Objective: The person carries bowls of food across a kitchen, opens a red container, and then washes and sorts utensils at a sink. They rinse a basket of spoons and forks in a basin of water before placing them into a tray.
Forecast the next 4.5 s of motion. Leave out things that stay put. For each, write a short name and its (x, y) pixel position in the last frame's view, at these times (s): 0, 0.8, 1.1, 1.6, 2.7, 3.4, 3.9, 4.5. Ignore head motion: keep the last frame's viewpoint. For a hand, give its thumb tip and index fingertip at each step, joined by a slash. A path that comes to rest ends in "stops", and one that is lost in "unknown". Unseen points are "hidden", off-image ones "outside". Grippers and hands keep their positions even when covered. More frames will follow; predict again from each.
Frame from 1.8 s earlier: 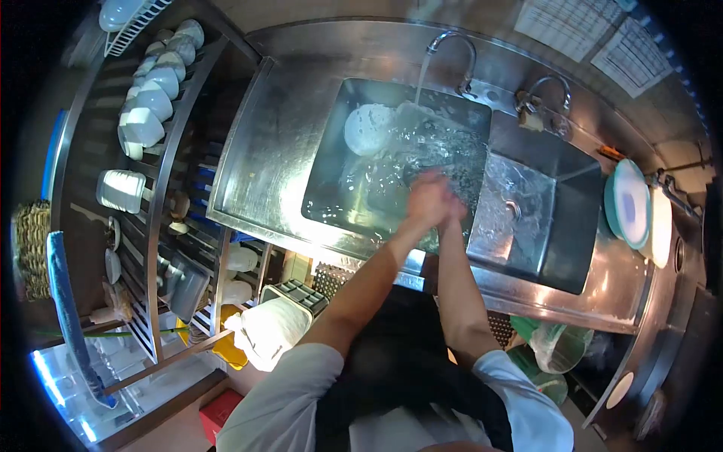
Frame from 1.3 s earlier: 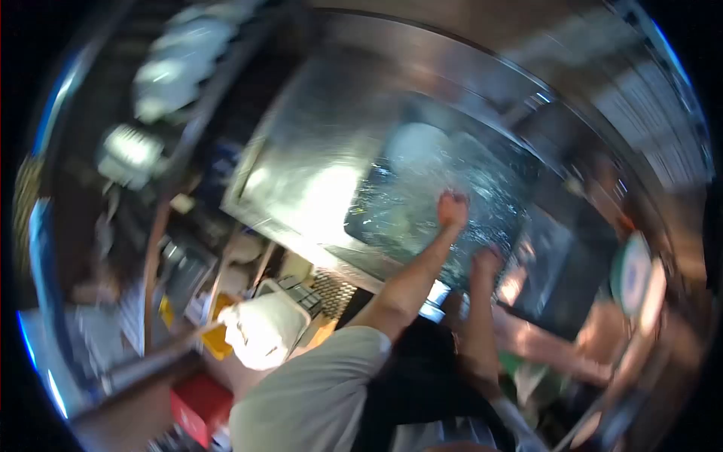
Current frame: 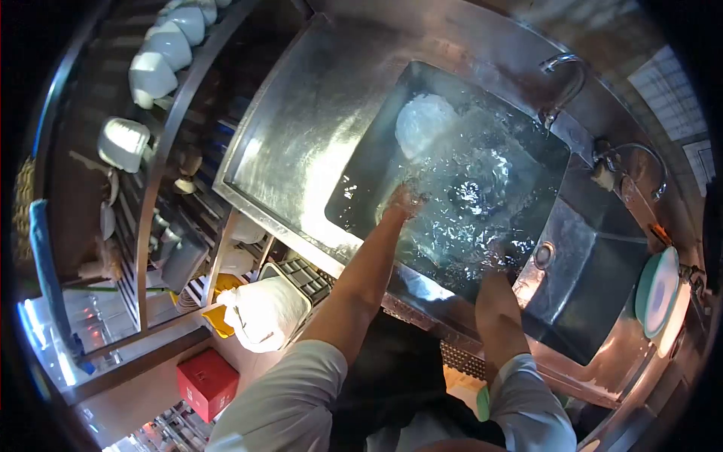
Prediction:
white perforated plastic basket: (469, 190) (448, 174) (442, 177) (441, 193) (365, 141) (355, 74) stops
rectangular metal tray: (181, 253) (181, 253) (181, 253) (181, 253) (181, 253) (185, 259) (172, 272) (209, 219)
left hand: (418, 203)/(415, 187) (370, 164)/(367, 157) (362, 170)/(358, 166) (358, 200)/(356, 190) (269, 175)/(269, 171) (190, 267)/(190, 264) (176, 275)/(171, 274) (183, 266)/(188, 263)
right hand: (483, 235)/(485, 229) (485, 235)/(488, 234) (485, 228)/(485, 230) (494, 246)/(491, 240) (415, 182)/(414, 177) (346, 119)/(348, 109) (179, 237)/(187, 238) (201, 199)/(214, 202)

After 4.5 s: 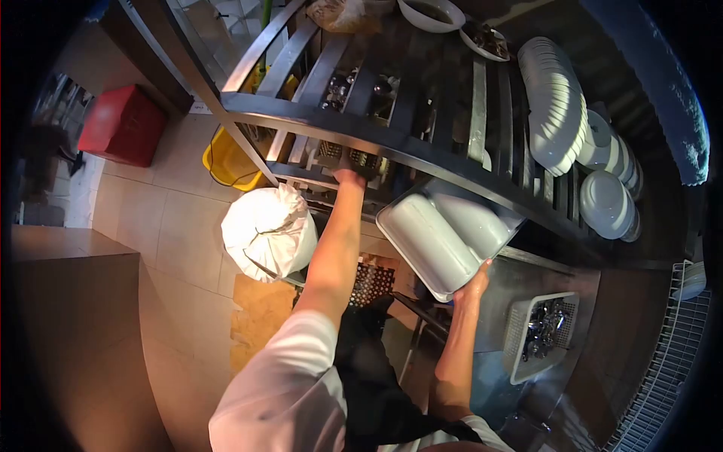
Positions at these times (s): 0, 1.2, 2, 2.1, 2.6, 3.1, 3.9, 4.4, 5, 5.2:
white perforated plastic basket: (542, 336) (542, 336) (542, 336) (542, 336) (542, 336) (542, 336) (542, 336) (538, 337) (524, 366) (508, 380)
rectangular metal tray: (447, 235) (357, 157) hidden hidden hidden hidden hidden hidden hidden hidden
yellow cutlery caddy: (352, 130) (307, 229) (309, 233) (314, 230) (328, 248) (502, 338) (505, 333) (500, 327) (486, 310) (484, 307)
left hand: (343, 148)/(341, 147) (281, 268)/(276, 258) (288, 275)/(285, 267) (286, 274)/(282, 265) (247, 268)/(247, 252) (507, 276)/(516, 271) (561, 294)/(571, 287) (547, 279)/(560, 267) (522, 264)/(529, 250) (527, 266)/(534, 255)
right hand: (489, 259)/(473, 253) (401, 143)/(384, 139) (339, 116)/(337, 120) (355, 124)/(354, 127) (407, 225)/(404, 235) (505, 395)/(493, 392) (466, 415)/(465, 412) (512, 379)/(519, 374) (503, 413)/(510, 405) (488, 425)/(494, 417)

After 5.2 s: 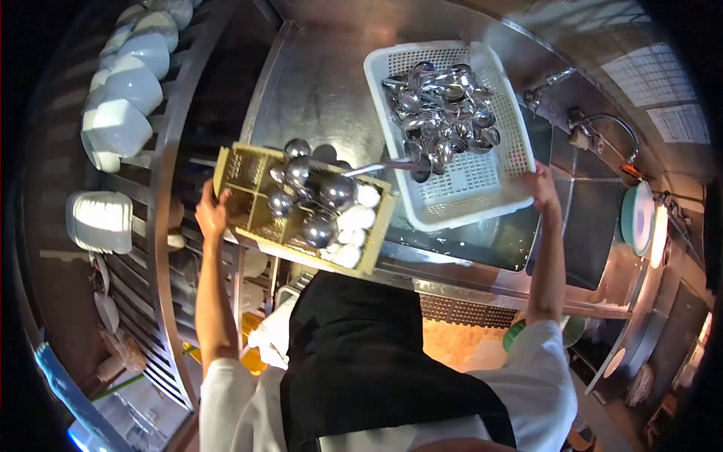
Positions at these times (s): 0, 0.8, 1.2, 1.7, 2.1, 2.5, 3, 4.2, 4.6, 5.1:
white perforated plastic basket: (450, 133) (483, 199) (498, 218) (507, 221) (498, 239) (432, 250) (311, 208) (311, 196) stops
yellow cutlery caddy: (303, 209) (317, 124) (350, 94) (350, 94) (350, 94) (350, 94) (362, 77) (333, 82) stops
bunch of steel ladles: hidden hidden hidden hidden hidden hidden hidden (176, 231) (208, 251) (186, 234)
left hand: (227, 189)/(216, 178) (257, 110)/(240, 105) (365, 144)/(366, 136) (465, 172)/(469, 157) (425, 254)/(414, 230) (336, 297)/(327, 275) (236, 266)/(219, 247) (182, 232)/(162, 208) (230, 274)/(193, 230) (177, 237)/(167, 219)
right hand: (522, 179)/(516, 160) (544, 250)/(539, 233) (564, 261)/(558, 247) (567, 260)/(572, 250) (584, 236)/(580, 217) (521, 236)/(513, 217) (452, 93)/(460, 96) (298, 248)/(285, 249) (211, 237)/(219, 239) (211, 204)/(227, 206)

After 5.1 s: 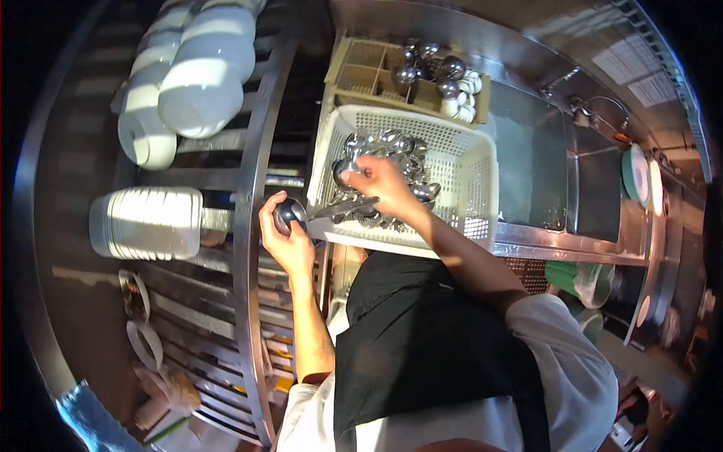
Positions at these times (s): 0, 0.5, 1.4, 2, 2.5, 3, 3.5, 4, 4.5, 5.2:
bunch of steel ladles: (307, 212) (419, 152) (416, 34) (437, 47) hidden hidden hidden hidden hidden hidden
small steel ladle: hidden hidden hidden hidden (427, 168) (439, 214) (373, 29) (429, 46) hidden hidden
bunch of steel spoons: hidden hidden hidden hidden hidden hidden hidden hidden (406, 167) (378, 133)
left hand: (291, 219)/(283, 196) (427, 147)/(425, 116) (421, 33)/(413, 16) (450, 47)/(433, 32) (370, 213)/(371, 202) (423, 232)/(424, 199) (391, 26)/(354, 19) (442, 59)/(421, 30) (409, 170)/(408, 155) (384, 130)/(375, 122)
right hand: (344, 176)/(355, 181) (439, 131)/(421, 127) (528, 299)/(525, 296) (483, 181)/(491, 157) (439, 172)/(432, 163) (438, 225)/(440, 221) (465, 189)/(461, 184) (503, 231)/(502, 228) (423, 218)/(423, 209) (412, 159)/(416, 160)

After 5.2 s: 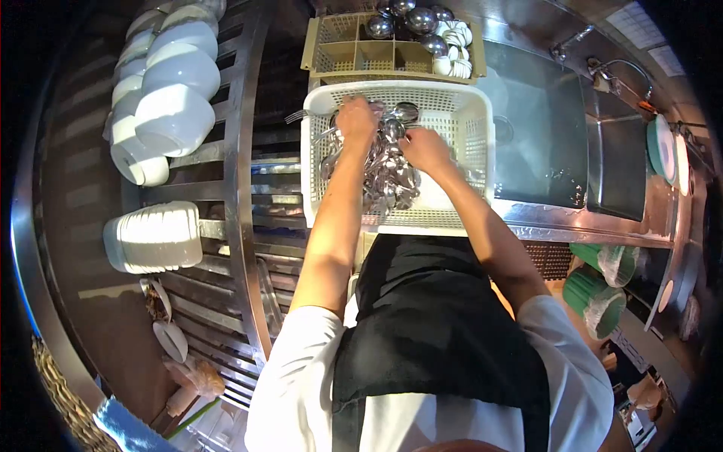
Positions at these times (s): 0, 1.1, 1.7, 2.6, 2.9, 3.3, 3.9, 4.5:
bunch of steel spoons: (367, 114) (361, 134) (348, 146) (380, 128) (343, 125) (347, 130) (345, 126) (358, 155)
left hand: (373, 110)/(363, 103) (375, 120)/(376, 111) (363, 145)/(360, 140) (392, 124)/(388, 128) (347, 125)/(344, 118) (358, 143)/(349, 138) (343, 116)/(356, 103) (358, 175)/(354, 155)
right hand: (403, 141)/(410, 141) (442, 134)/(444, 128) (407, 113)/(404, 104) (409, 116)/(409, 113) (422, 169)/(430, 172) (425, 107)/(431, 104) (419, 69)/(421, 65) (417, 141)/(420, 138)

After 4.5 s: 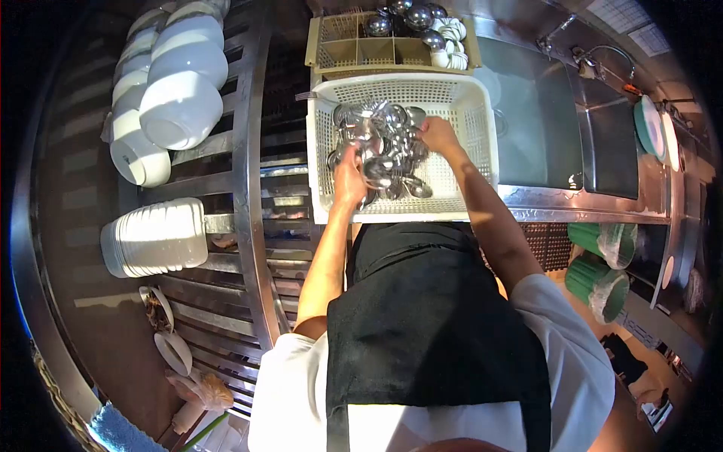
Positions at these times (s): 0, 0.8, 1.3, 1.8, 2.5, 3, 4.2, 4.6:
bunch of steel spoons: (364, 147) (314, 11) (350, 22) (353, 31) stops
steel spoon: hidden hidden hidden (362, 152) (358, 177) (341, 202) (391, 1) (319, 55)
slim steel utensil: hidden hidden hidden (422, 106) (407, 32) (405, 69) hidden hidden
left hand: (366, 166)/(361, 146) outside (357, 30)/(345, 22) (356, 160)/(352, 149) (373, 201)/(350, 166) (343, 200)/(345, 188) outside (293, 54)/(291, 47)
right hand: (420, 132)/(422, 130) (448, 87)/(443, 75) (553, 206)/(550, 202) (434, 105)/(442, 95) (415, 30)/(426, 34) (415, 66)/(410, 68) (451, 147)/(446, 141) (452, 151)/(448, 146)

